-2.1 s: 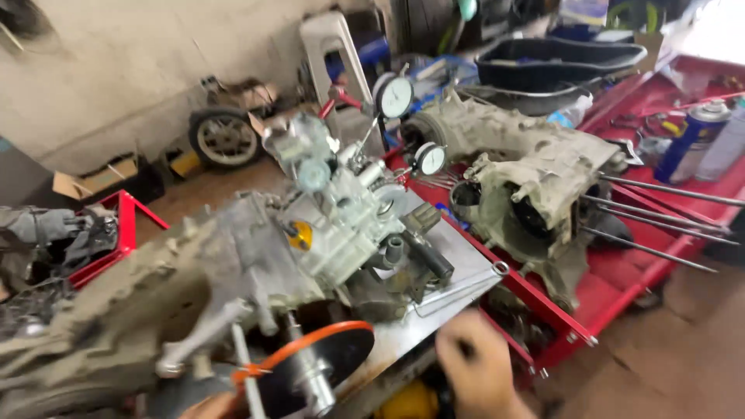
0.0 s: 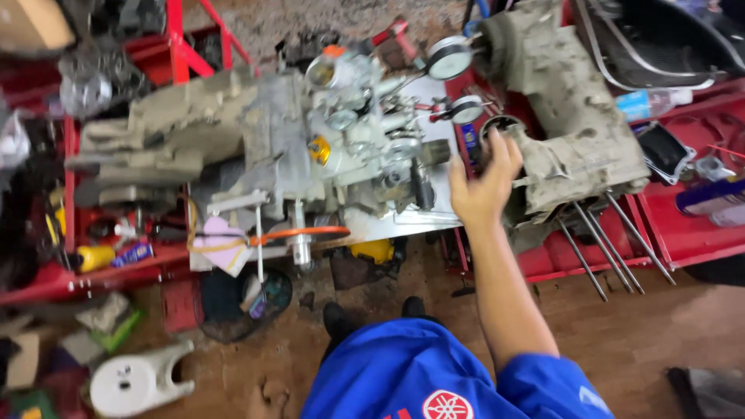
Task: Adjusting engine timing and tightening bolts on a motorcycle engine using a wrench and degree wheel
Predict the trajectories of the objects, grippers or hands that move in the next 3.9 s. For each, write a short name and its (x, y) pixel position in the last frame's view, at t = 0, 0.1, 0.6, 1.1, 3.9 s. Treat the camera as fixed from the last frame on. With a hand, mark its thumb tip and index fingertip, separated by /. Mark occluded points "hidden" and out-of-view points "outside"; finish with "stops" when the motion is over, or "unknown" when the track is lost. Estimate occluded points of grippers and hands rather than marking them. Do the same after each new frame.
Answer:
left hand: (289, 387)/(266, 368) (289, 383)/(269, 369) (296, 376)/(290, 372) (264, 378)/(262, 370) (567, 366)/(549, 358)
right hand: (457, 159)/(495, 134) (453, 199)/(482, 176) (436, 302)/(446, 281) (425, 373)/(438, 365) outside

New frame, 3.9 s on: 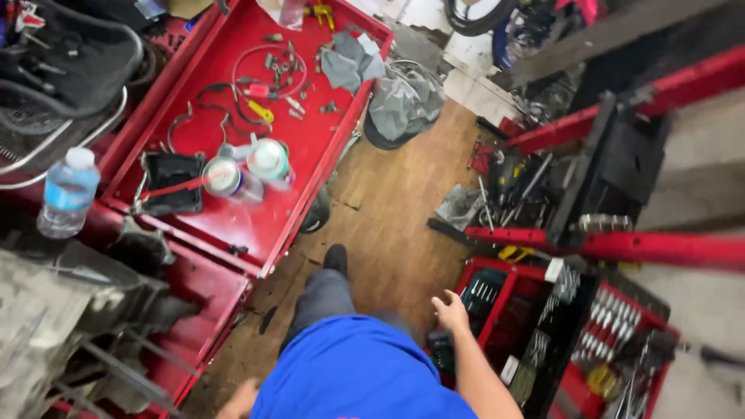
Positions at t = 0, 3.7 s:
grey cloth rag: (347, 64) outside
left hand: (280, 385)/(274, 383) outside
right hand: (433, 297)/(444, 290) outside

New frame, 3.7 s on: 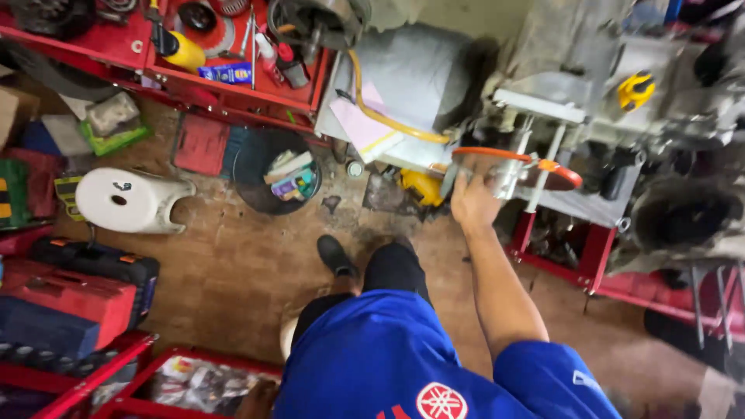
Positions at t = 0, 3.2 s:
grey cloth rag: (452, 179) outside
left hand: (284, 382)/(281, 378) outside
right hand: (461, 172)/(476, 163) outside

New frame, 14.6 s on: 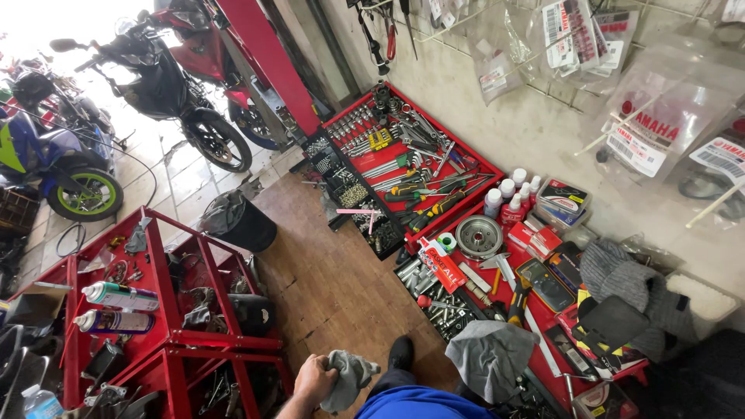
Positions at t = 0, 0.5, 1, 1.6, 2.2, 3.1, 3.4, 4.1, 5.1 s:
grey cloth rag: (347, 377) (348, 378) (352, 372) (349, 358) (328, 330) (330, 319) (329, 324) (331, 338) (331, 356)
black smartphone: hidden hidden hidden (651, 363) (636, 318) (630, 321) stops
left hand: (333, 372)/(331, 375) (334, 373)/(331, 376) (337, 367)/(336, 368) (339, 355)/(332, 356) (318, 325)/(308, 331) (320, 311)/(311, 315) (320, 318)/(311, 322) (321, 333)/(313, 334) (321, 351)/(313, 359)

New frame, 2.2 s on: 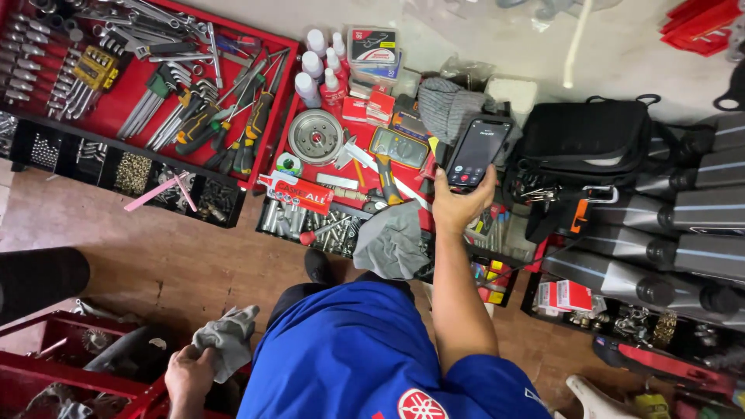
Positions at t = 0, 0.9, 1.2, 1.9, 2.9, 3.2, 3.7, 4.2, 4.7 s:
grey cloth rag: (228, 340) (221, 328) (224, 333) (238, 342) (251, 357) stops
left hand: (213, 348)/(208, 359) (203, 333)/(198, 341) (209, 339)/(203, 347) (223, 351)/(217, 354) (237, 364)/(236, 375) (235, 364)/(235, 375) (235, 367)/(234, 376) stops
right hand: (441, 172)/(493, 167) (463, 183)/(503, 177) (460, 187)/(500, 176) (461, 191)/(498, 173) (463, 193)/(495, 169) (458, 179)/(499, 163) (481, 169)/(519, 158) (473, 175)/(512, 162) (453, 190)/(493, 173)

